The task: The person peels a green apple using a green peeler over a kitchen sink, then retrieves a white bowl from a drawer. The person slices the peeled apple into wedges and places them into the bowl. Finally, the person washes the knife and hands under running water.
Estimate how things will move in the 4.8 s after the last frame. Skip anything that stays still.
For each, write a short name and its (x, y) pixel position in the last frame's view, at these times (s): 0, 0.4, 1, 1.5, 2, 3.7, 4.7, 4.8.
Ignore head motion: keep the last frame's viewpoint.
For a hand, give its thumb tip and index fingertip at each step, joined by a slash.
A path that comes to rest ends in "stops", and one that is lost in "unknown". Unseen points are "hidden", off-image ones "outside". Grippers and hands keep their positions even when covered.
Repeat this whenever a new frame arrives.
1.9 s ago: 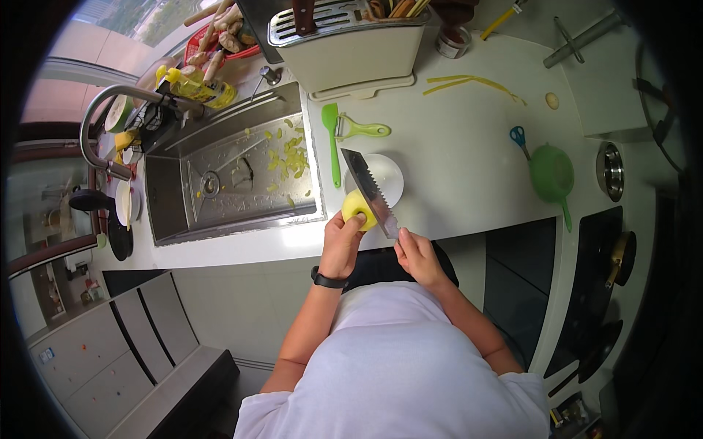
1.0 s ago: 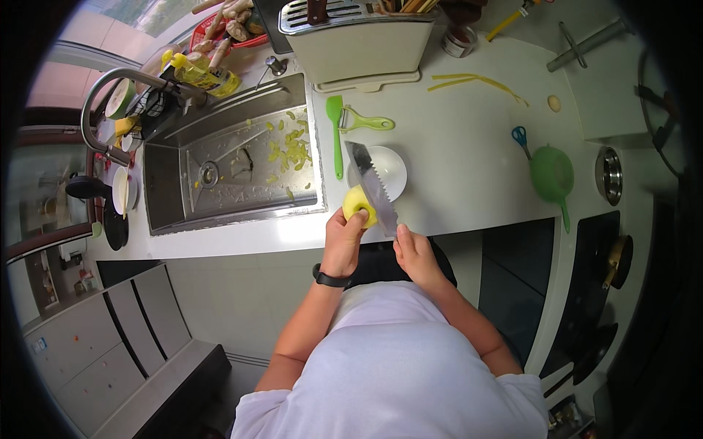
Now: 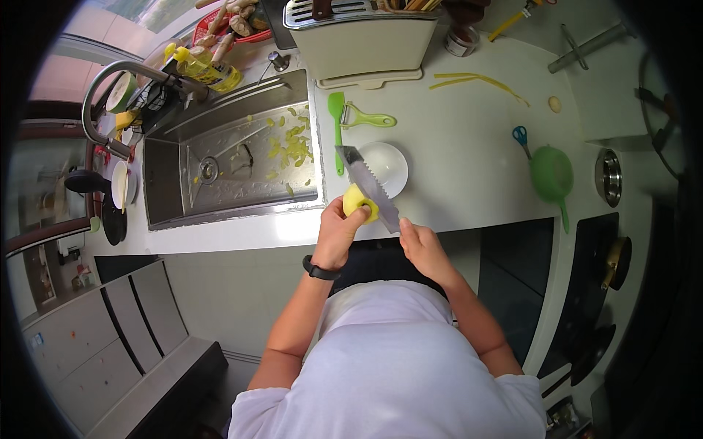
peeled apple: (358, 203) (356, 208) (357, 201) (359, 197) (360, 196) (362, 192) stops
serrated kitchen knife: (371, 190) (369, 195) (363, 196) (360, 202) (362, 200) (365, 191) stops
left hand: (366, 209)/(364, 197) (365, 212)/(362, 201) (361, 209)/(360, 194) (364, 206)/(357, 193) (365, 205)/(356, 191) (365, 198)/(361, 187) (365, 196)/(358, 182) (366, 197)/(357, 182)
right hand: (401, 222)/(407, 244) (403, 222)/(412, 244) (395, 230)/(407, 243) (386, 236)/(401, 239) (388, 230)/(401, 236) (384, 218)/(398, 228) (381, 212)/(394, 223) (380, 212)/(393, 222)

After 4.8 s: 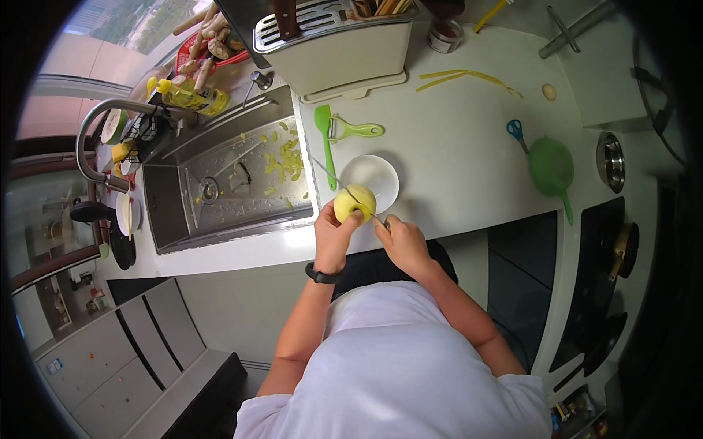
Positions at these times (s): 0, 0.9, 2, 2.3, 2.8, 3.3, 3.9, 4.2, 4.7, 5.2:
serrated kitchen knife: (358, 201) (360, 205) (363, 206) (362, 205) (362, 201) (364, 186) (367, 192) (356, 204) (360, 205) (351, 202)
left hand: (358, 212)/(350, 197) (355, 214)/(351, 205) (358, 213)/(355, 206) (354, 211)/(355, 204) (357, 208)/(357, 201) (354, 210)/(355, 202) (348, 216)/(343, 198) (356, 223)/(338, 193) (353, 220)/(332, 193) (345, 214)/(337, 201)
right hand: (375, 225)/(390, 233) (373, 225)/(387, 238) (374, 226)/(389, 235) (375, 224)/(389, 231) (375, 220)/(388, 232) (382, 213)/(393, 230) (392, 220)/(398, 223) (386, 229)/(395, 227) (385, 229)/(394, 230) (379, 225)/(387, 226)

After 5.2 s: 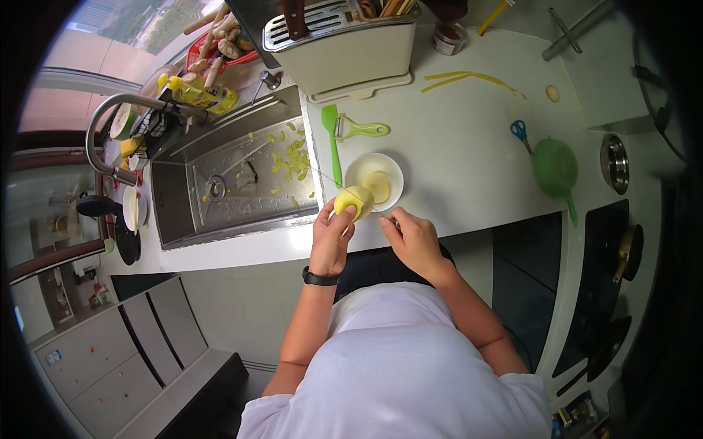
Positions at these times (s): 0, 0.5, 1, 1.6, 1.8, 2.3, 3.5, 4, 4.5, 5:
serrated kitchen knife: (356, 198) (356, 194) (355, 200) (356, 201) (357, 200) (361, 199) (357, 197) (359, 194) (363, 195) (367, 181)
left hand: (349, 210)/(343, 198) (352, 207)/(329, 194) (350, 206)/(326, 193) (356, 210)/(328, 197) (359, 212)/(332, 199) (361, 212)/(336, 200) (355, 209)/(339, 197) (356, 208)/(341, 196) stops
right hand: (383, 221)/(392, 222) (383, 222)/(394, 226) (381, 225)/(393, 229) (382, 230)/(398, 235) (384, 229)/(399, 235) (385, 227)/(399, 232) (379, 219)/(392, 222) stops

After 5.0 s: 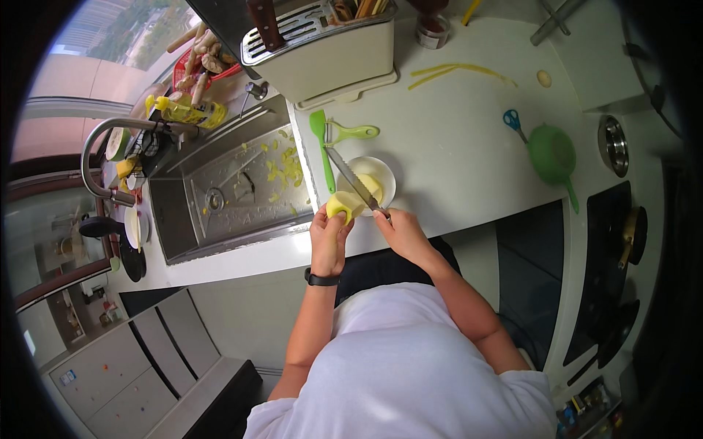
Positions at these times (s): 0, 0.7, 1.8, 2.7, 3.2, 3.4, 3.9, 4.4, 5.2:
serrated kitchen knife: (359, 185) (359, 198) (354, 192) (357, 198) (362, 199) (361, 194) (357, 201) (353, 191) (351, 209)
left hand: (339, 212)/(339, 200) (340, 206)/(339, 186) (349, 215)/(324, 199) (347, 221)/(325, 203) (351, 222)/(326, 202) (352, 221)/(326, 199) (350, 222)/(328, 200) (350, 217)/(325, 199) (347, 212)/(319, 202)
right hand: (376, 214)/(386, 226) (377, 219)/(386, 228) (381, 225)/(392, 232) (379, 236)/(389, 253) (382, 240)/(395, 257) (383, 239)/(395, 257) (381, 239)/(392, 259) (377, 236)/(381, 255) (373, 234)/(389, 239)

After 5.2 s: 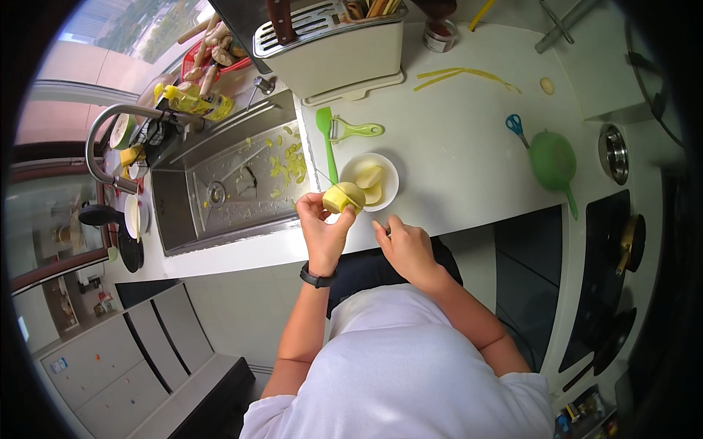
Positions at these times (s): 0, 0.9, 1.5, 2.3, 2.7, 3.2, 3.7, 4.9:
right hand: (375, 229)/(391, 235) (377, 229)/(393, 233) (378, 226)/(392, 230) (374, 219)/(388, 227) (373, 219)/(386, 227) (372, 218)/(385, 224) (373, 217)/(385, 224) (371, 214)/(378, 224)

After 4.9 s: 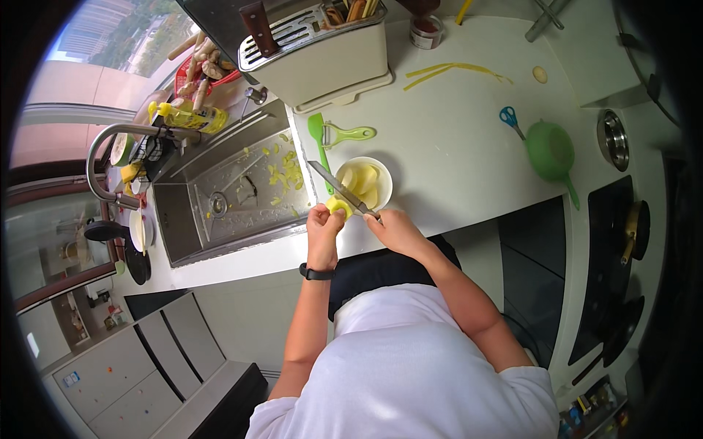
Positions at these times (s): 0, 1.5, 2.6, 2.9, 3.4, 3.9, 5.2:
serrated kitchen knife: (349, 194) (354, 207) (351, 206) (350, 209) (353, 204) (351, 201) (347, 196)
left hand: (340, 210)/(330, 207) (349, 217)/(325, 198) (351, 222)/(325, 201) (352, 224)/(327, 203) (355, 221)/(328, 207) (355, 217)/(330, 205) (342, 217)/(329, 208)
right hand: (367, 217)/(376, 226) (378, 230)/(392, 236) (375, 232)/(388, 237) (373, 232)/(386, 237) (373, 227)/(385, 233) (370, 222)/(383, 229) (368, 221)/(376, 227)

